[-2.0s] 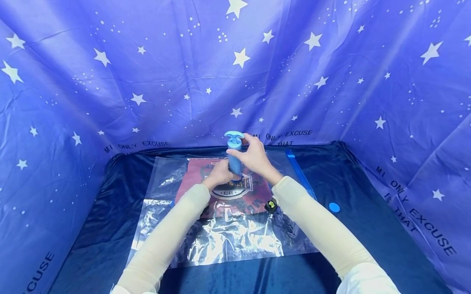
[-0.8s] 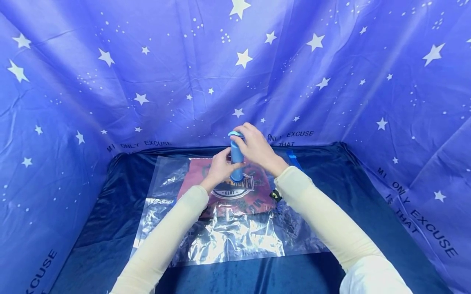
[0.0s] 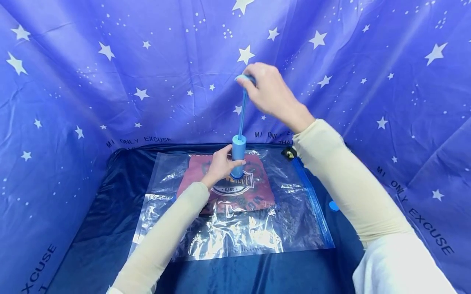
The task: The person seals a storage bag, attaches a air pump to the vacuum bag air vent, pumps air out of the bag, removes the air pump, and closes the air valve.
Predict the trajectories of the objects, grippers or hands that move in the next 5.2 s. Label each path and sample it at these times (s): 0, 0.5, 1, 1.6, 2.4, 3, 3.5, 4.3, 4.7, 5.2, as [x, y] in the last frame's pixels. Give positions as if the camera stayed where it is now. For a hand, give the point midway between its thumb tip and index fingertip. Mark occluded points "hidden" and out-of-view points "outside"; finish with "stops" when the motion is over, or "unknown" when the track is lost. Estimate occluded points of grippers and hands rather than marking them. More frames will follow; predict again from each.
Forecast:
right hand: [246, 83] [241, 116] [242, 115] [236, 121] [243, 85] [240, 122] [240, 93] [242, 89] [240, 118] [240, 100]

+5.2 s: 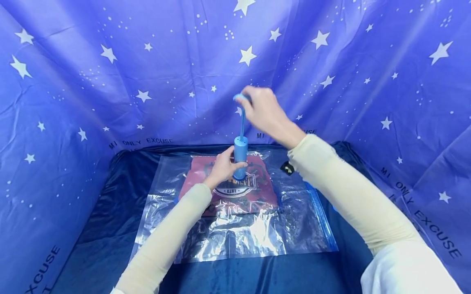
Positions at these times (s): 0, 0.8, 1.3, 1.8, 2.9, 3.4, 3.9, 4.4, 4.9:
right hand: [242, 101] [242, 128] [243, 94] [243, 129] [242, 121] [246, 92] [243, 132] [246, 84] [243, 132]

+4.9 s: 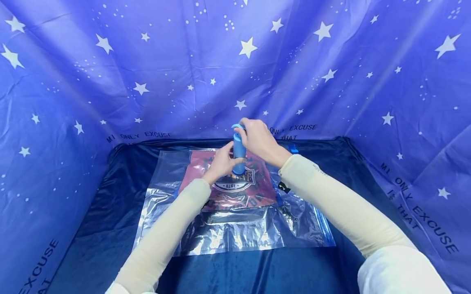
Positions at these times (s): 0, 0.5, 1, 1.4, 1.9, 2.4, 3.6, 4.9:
left hand: [249, 152] [249, 153] [250, 153] [250, 154] [249, 155] [249, 154] [250, 160] [248, 164]
right hand: [243, 127] [246, 77] [244, 128] [244, 103] [247, 77] [243, 128] [244, 103] [244, 135]

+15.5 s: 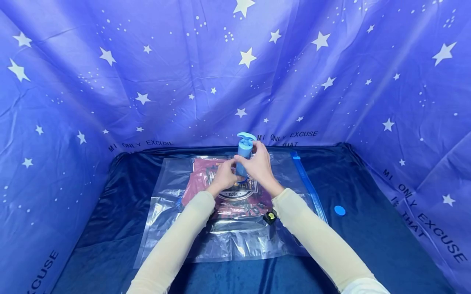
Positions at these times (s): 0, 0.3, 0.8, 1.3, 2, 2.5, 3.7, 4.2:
blue hand air pump: [244, 155] [243, 155] [243, 154] [244, 154] [249, 155] [259, 154] [298, 162] [311, 163]
left hand: [249, 171] [250, 170] [249, 169] [250, 169] [233, 168] [173, 176] [159, 204] [159, 205]
right hand: [249, 150] [250, 147] [247, 153] [248, 154] [253, 153] [264, 152] [305, 159] [319, 161]

